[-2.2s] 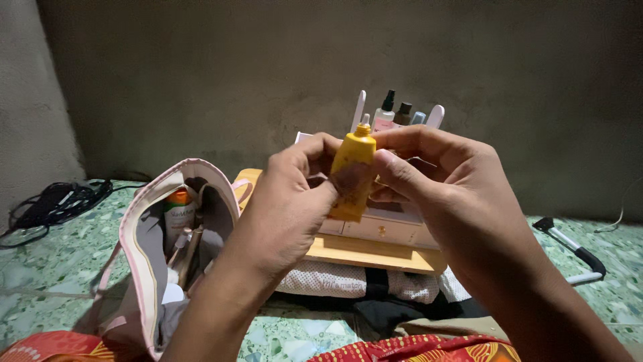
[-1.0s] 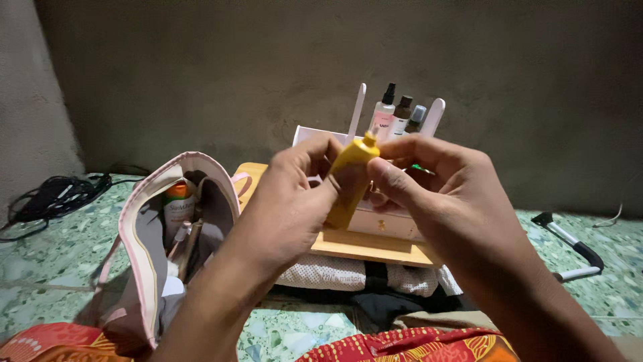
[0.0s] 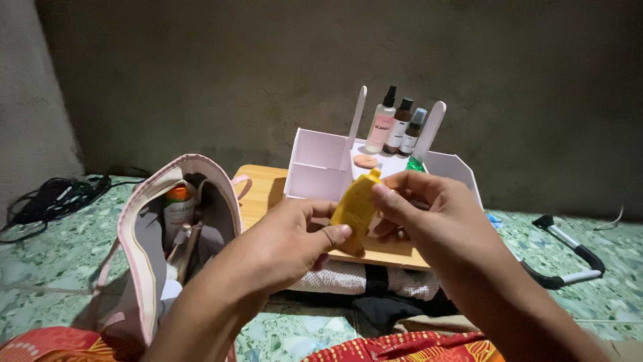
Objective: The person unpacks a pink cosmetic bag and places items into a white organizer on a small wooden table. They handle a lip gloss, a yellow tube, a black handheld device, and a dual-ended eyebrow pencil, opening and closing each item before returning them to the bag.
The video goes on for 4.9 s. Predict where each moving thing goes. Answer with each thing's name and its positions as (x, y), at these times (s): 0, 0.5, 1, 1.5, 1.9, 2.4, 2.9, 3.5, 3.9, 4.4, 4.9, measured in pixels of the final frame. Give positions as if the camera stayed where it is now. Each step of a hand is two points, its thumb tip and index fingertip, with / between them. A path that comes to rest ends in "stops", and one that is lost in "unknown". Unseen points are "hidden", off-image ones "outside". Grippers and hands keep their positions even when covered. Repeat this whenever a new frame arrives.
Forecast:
yellow cosmetic tube: (356, 212) (356, 192) (350, 213) (343, 227) (357, 216) (352, 223) (355, 223) (348, 241) (349, 243) (342, 251) (311, 238)
gold tube cap: hidden hidden hidden hidden hidden hidden hidden (390, 190) (378, 214) (377, 215) (349, 212)
left hand: (350, 230)/(359, 230) (349, 205)/(359, 215) (343, 222)/(349, 244) (353, 206)/(370, 211) (362, 196)/(369, 199) (361, 199)/(368, 202) (359, 198)/(369, 196) (357, 216)/(358, 221) (358, 230)/(356, 229) (351, 235)/(346, 239) (336, 227)/(332, 230)
right hand: (372, 182)/(364, 203) (368, 181)/(358, 192) (364, 202)/(359, 217) (351, 212)/(358, 226) (373, 211)/(378, 206) (371, 194)/(363, 172) (372, 194)/(367, 168) (402, 175)/(392, 177) (390, 191)/(392, 220) (399, 185)/(389, 217) (369, 200)/(368, 215)

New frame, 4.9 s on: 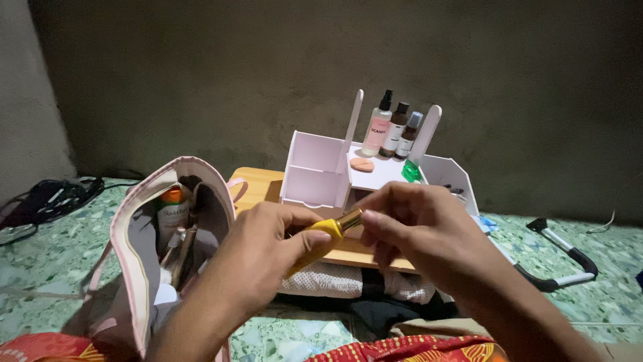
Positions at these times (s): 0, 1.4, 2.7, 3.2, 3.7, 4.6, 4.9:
yellow cosmetic tube: (312, 246) (222, 249) hidden hidden hidden hidden (168, 255)
gold tube cap: (351, 219) (235, 208) hidden hidden hidden hidden hidden
left hand: (338, 235)/(333, 237) (230, 235)/(229, 237) (172, 235)/(158, 235) (157, 244)/(148, 244) (176, 245)/(165, 245) (199, 237)/(207, 228) (258, 219)/(261, 195)
right hand: (370, 207)/(370, 222) (357, 232)/(365, 286) (374, 288)/(399, 317) (447, 209)/(451, 216) (417, 183)/(428, 190) (418, 186)/(433, 189) (433, 169)/(437, 181)

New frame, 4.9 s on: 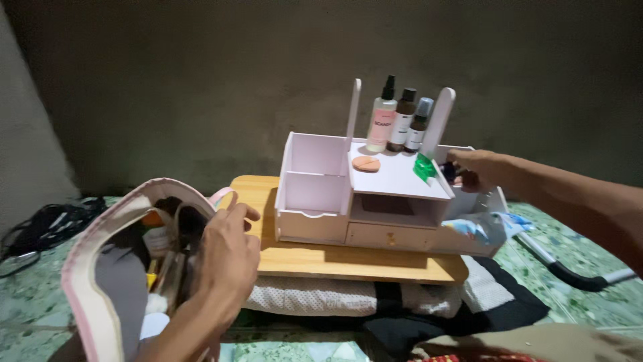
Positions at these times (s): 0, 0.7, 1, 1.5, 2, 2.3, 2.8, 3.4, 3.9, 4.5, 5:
black handheld fan: (451, 171) (506, 111) (499, 74) (433, 76) (386, 106) (365, 115) (356, 132) (337, 149) (349, 165) (346, 175) (349, 187)
left hand: (245, 236)/(248, 208) (377, 178)/(389, 147) (476, 126)/(441, 76) (408, 100)/(438, 122) (367, 135)/(397, 153) (351, 141)/(376, 154) (332, 156)/(364, 174) (315, 177)/(344, 186) (329, 192)/(355, 202) (330, 207)/(347, 212) (336, 215)/(356, 229)
right hand: (449, 158)/(454, 171) (553, 87)/(533, 107) (567, 40)/(542, 60) (484, 28)/(401, 94) (399, 79)/(363, 115) (374, 93)/(342, 126) (351, 103)/(337, 130) (323, 116)/(329, 143) (341, 133)/(335, 159) (336, 152)/(329, 174) (337, 157)/(332, 180)

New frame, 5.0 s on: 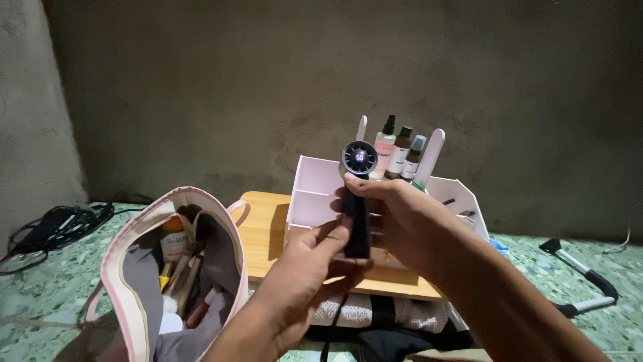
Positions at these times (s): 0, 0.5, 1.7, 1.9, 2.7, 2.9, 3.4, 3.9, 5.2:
black handheld fan: (356, 201) (356, 208) (347, 222) (343, 226) (340, 231) (340, 230) (348, 226) (389, 222) (357, 223)
left hand: (344, 223)/(359, 237) (328, 200)/(339, 209) (329, 203)/(328, 225) (325, 209)/(319, 229) (319, 213)/(314, 231) (319, 208)/(315, 230) (349, 236)/(351, 253) (347, 257)/(349, 266) (369, 224)/(346, 241)
right hand: (348, 176)/(341, 195) (350, 182)/(339, 207) (341, 198)/(328, 214) (337, 202)/(325, 212) (334, 207)/(324, 220) (333, 207)/(323, 220) (349, 210)/(350, 210) (412, 181)/(384, 196) (388, 188)/(359, 215)

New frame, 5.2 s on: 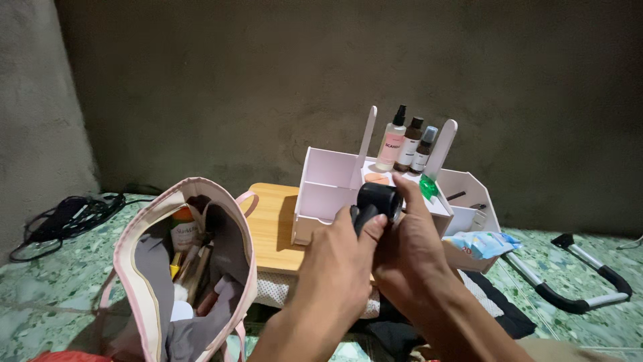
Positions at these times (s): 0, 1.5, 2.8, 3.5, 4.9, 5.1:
black handheld fan: (369, 213) (188, 297) (198, 290) hidden (229, 312) (229, 312)
slim dark eyebrow pencil: (455, 196) (455, 196) (455, 196) hidden (424, 117) (413, 117)
pink cosmetic bag: (184, 270) (185, 269) (193, 264) (200, 259) (198, 268) (198, 268)
left hand: (382, 214)/(358, 231) (213, 351)/(212, 340) (224, 354)/(227, 343) (277, 297)/(226, 266) (406, 149)/(369, 107) (402, 136)/(398, 131)
right hand: (401, 178)/(371, 205) (209, 276)/(224, 261) (223, 284)/(232, 268) (451, 187)/(452, 181) (460, 110)/(474, 96) (436, 104)/(446, 85)

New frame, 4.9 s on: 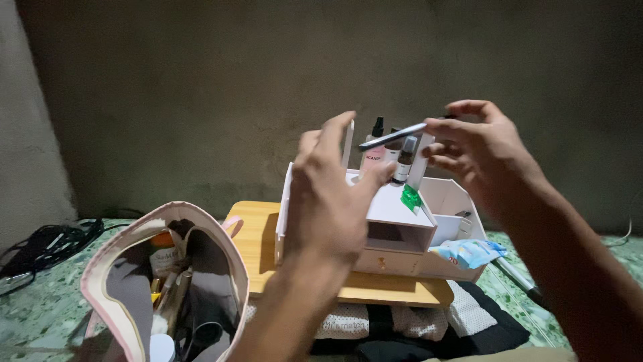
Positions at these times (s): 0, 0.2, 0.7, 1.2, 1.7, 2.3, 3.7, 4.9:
slim dark eyebrow pencil: (404, 133) (388, 135) (373, 163) (371, 167) (366, 166) (367, 178) (401, 166) (452, 140)
left hand: (381, 168)/(344, 127) (374, 157)/(371, 151) (346, 169)/(355, 194) (349, 171)/(350, 192) (344, 175)/(345, 193) (337, 179)/(340, 201) (366, 191)/(360, 217) (355, 241)/(368, 264)
right hand: (436, 126)/(450, 111) (409, 123)/(420, 103) (413, 103)/(393, 127) (401, 111)/(383, 137) (381, 133)/(366, 152) (367, 160)/(360, 177) (386, 162)/(373, 168) (460, 121)/(450, 125)

